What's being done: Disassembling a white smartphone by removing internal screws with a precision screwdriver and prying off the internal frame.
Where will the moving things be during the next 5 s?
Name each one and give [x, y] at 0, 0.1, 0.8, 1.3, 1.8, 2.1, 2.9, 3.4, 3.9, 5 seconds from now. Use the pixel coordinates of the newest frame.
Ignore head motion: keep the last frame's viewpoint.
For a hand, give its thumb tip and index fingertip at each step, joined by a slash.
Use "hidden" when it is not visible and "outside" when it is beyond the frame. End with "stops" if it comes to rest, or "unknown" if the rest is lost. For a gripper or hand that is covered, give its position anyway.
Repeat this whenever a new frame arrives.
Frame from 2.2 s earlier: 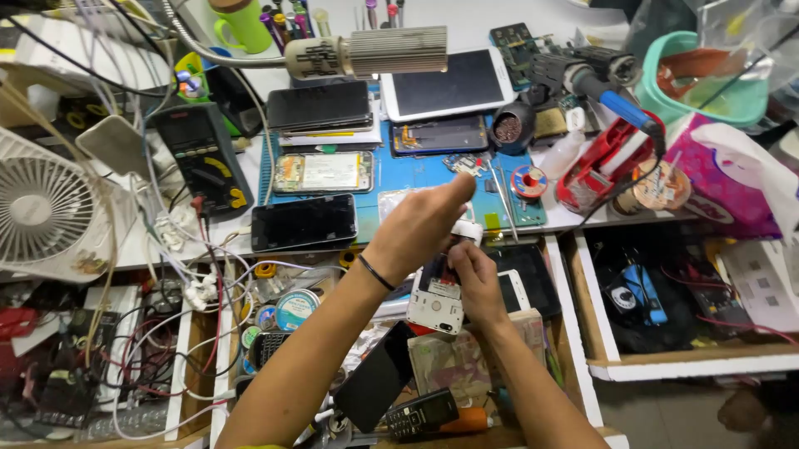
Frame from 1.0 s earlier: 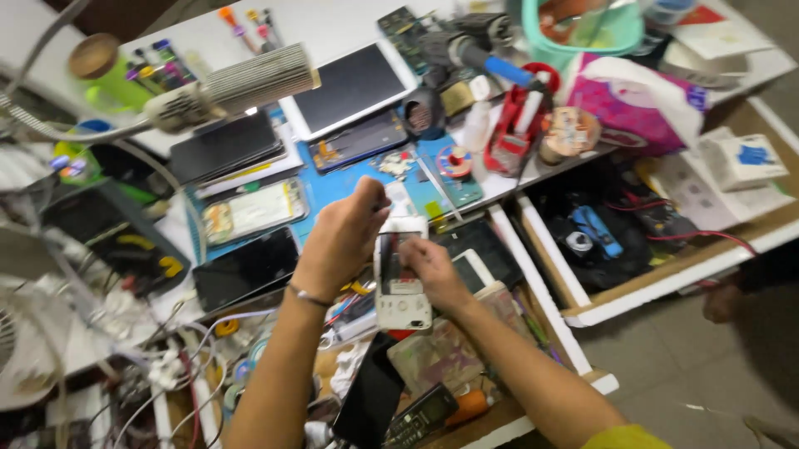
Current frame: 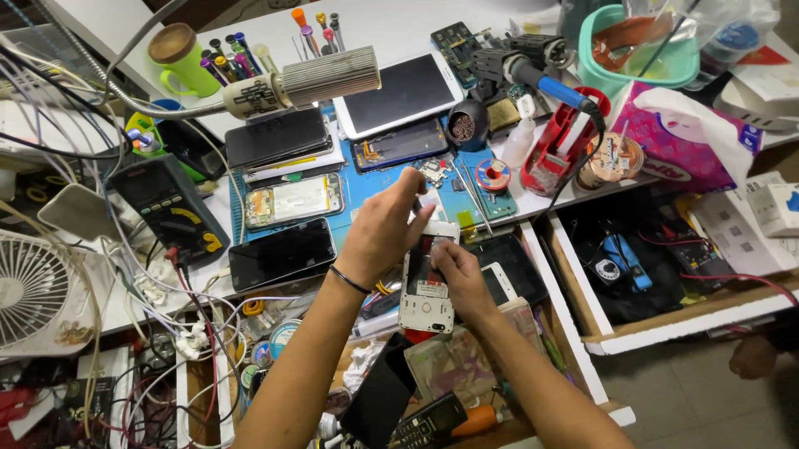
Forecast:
white smartphone with exposed battery: [431, 277] [430, 280] [430, 278] [429, 279] [434, 276] [434, 274] [434, 276] [426, 280] [361, 280] [325, 260]
dark precision screwdriver: [415, 210] hidden hidden hidden hidden [401, 222] [418, 238] [362, 281] [324, 299] [293, 290]
left hand: [436, 209]/[426, 192] [430, 217]/[432, 200] [437, 213]/[422, 188] [428, 217]/[425, 186] [419, 213]/[427, 186] [412, 230]/[412, 206] [425, 251]/[429, 226] [381, 274]/[375, 260] [350, 285]/[347, 313] [309, 276]/[315, 293]
right hand: [433, 249]/[433, 271] [435, 248]/[436, 270] [434, 251]/[433, 275] [432, 252]/[431, 276] [438, 249]/[436, 272] [441, 246]/[438, 271] [441, 243]/[436, 267] [436, 250]/[434, 278] [427, 230]/[407, 227] [386, 218]/[379, 220]

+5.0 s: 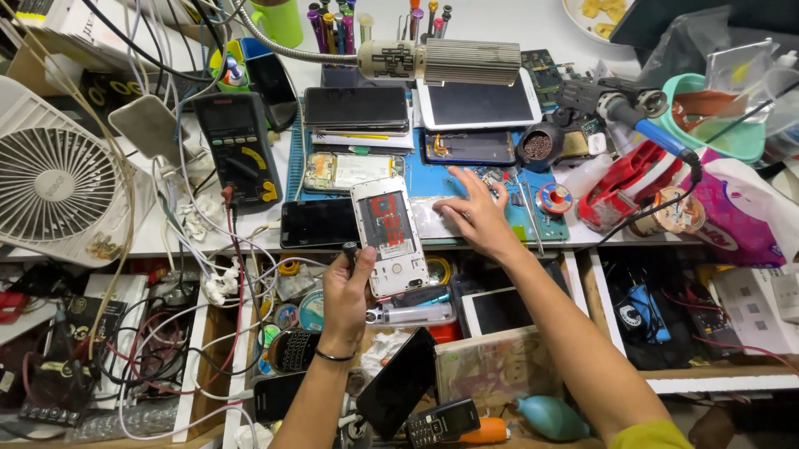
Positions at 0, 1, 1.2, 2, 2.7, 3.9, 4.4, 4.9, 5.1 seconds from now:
white smartphone with exposed battery: [388, 234] [407, 245] [446, 268] [468, 295] [461, 304] [458, 294] [457, 297] [474, 284] [480, 267]
dark precision screwdriver: [350, 256] [366, 262] [402, 276] [451, 235] hidden [413, 293] [414, 296] [387, 281] [379, 277]
left hand: [369, 246]/[369, 263] [387, 251]/[385, 271] [425, 274]/[417, 293] [470, 235]/[462, 216] [503, 256]/[509, 253] [434, 287]/[431, 303] [436, 290]/[433, 302] [400, 284]/[406, 284] [391, 280]/[394, 277]
right hand: [443, 210]/[435, 210] [485, 232]/[494, 262] [495, 260]/[480, 225] [472, 277]/[473, 235] [466, 281]/[471, 238] [465, 274]/[465, 249] [463, 274]/[461, 249] [492, 272]/[496, 243] [496, 263]/[497, 236]

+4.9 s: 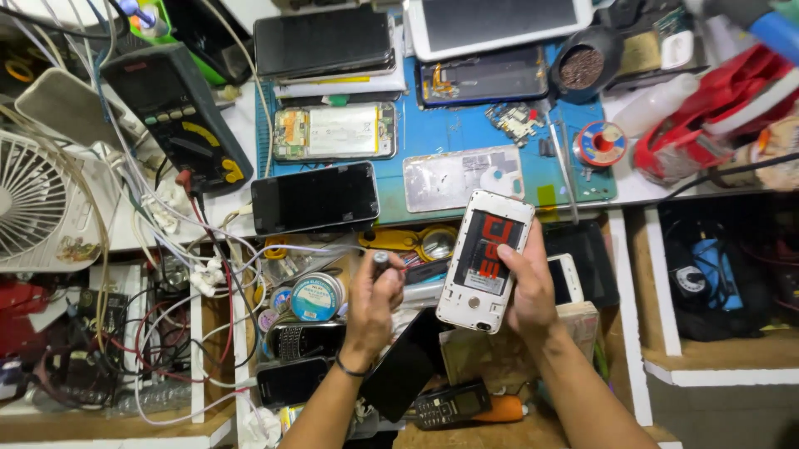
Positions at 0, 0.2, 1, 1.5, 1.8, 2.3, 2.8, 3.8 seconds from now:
white smartphone with exposed battery: [486, 261] [492, 243] [516, 202] [462, 258] [488, 250] [468, 263] stops
dark precision screwdriver: [378, 267] [362, 272] [415, 263] [375, 161] [354, 176] [449, 234] [460, 240] hidden
left hand: [393, 271]/[402, 268] [378, 272]/[380, 270] [448, 246]/[422, 258] [430, 188]/[389, 181] [367, 182]/[352, 155] [481, 233]/[457, 219] [491, 238]/[468, 226] [515, 228]/[523, 198]
right hand: [507, 248]/[516, 206] [511, 240]/[516, 199] [628, 233]/[560, 165] [537, 245]/[446, 239] [491, 243]/[470, 222] [467, 247]/[477, 200] [467, 251]/[487, 197] [481, 245]/[499, 198]

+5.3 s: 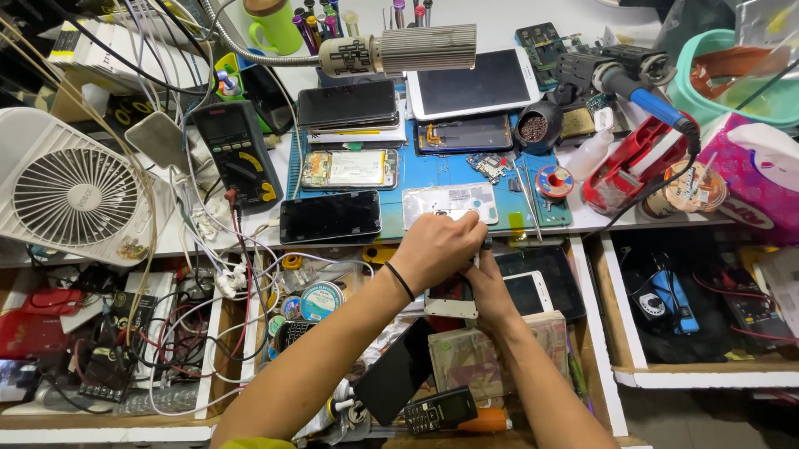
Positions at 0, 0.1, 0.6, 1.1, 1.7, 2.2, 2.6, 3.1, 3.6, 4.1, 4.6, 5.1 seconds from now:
white smartphone with exposed battery: [456, 279] [455, 280] [464, 254] [485, 245] [463, 254] [458, 255] [457, 257] [457, 260] [458, 266] [466, 259] stops
dark precision screwdriver: [487, 243] [489, 243] [446, 185] [429, 193] [415, 194] [417, 198] [418, 200] hidden hidden hidden hidden hidden
left hand: [468, 235]/[469, 236] [472, 239]/[472, 239] [434, 188]/[444, 185] [423, 201]/[419, 204] [430, 189]/[429, 185] [431, 194]/[430, 193] [431, 197]/[430, 196] [447, 208]/[451, 208] [447, 220]/[462, 210] [459, 205]/[469, 198] [460, 204]/[483, 192] [455, 206]/[468, 196]
right hand: [460, 264]/[470, 229] [466, 266]/[470, 237] [465, 249]/[469, 216] [489, 242]/[496, 216] [464, 253]/[468, 225] [457, 256]/[461, 220] [456, 256]/[462, 220] [455, 256]/[460, 223] [450, 259]/[457, 231] [466, 249]/[473, 229] [457, 251]/[465, 227] [459, 250]/[467, 229]

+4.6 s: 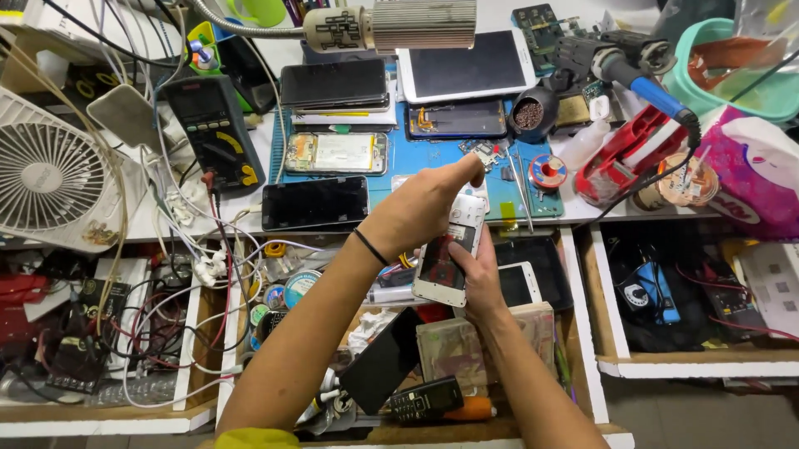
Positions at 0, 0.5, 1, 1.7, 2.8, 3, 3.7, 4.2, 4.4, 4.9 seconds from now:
dark precision screwdriver: hidden hidden hidden hidden hidden hidden [442, 206] [452, 202] [462, 201] hidden
left hand: [451, 195]/[476, 183] [445, 197]/[460, 187] [451, 187]/[453, 170] [463, 192]/[451, 161] [450, 187]/[464, 166] [446, 185]/[457, 164] [452, 220]/[455, 193] [461, 206]/[466, 192] [468, 208]/[476, 193] [464, 206]/[479, 190]
right hand: [446, 244]/[455, 218] [448, 243]/[457, 221] [450, 241]/[458, 220] [454, 239]/[462, 218] [453, 240]/[462, 221] [458, 240]/[468, 212] [450, 231]/[444, 248] [441, 247]/[444, 260] stops

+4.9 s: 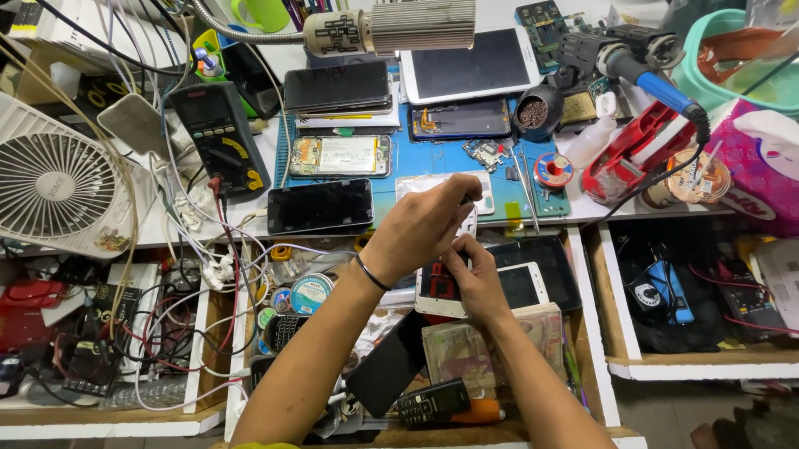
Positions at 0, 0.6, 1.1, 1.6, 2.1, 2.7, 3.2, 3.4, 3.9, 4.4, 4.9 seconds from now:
white smartphone with exposed battery: [447, 259] [435, 275] stops
dark precision screwdriver: hidden hidden hidden hidden hidden hidden hidden hidden hidden [406, 213] [417, 231]
left hand: [468, 206]/[482, 189] [438, 224]/[475, 199] [448, 212]/[472, 205] [452, 213]/[485, 191] [475, 195]/[455, 187] [475, 217]/[463, 186] [472, 215]/[465, 189] [473, 212]/[467, 184] [459, 200]/[469, 185] [417, 219]/[416, 199] [427, 237]/[429, 218]
right hand: [441, 253]/[445, 263] [424, 260]/[425, 271] [426, 259]/[430, 270] [425, 258]/[428, 269] [429, 257]/[430, 268] [424, 257]/[424, 267] [421, 260]/[423, 267] [419, 262]/[423, 267] [422, 261]/[426, 269] [435, 247]/[427, 265] [436, 247]/[429, 269]

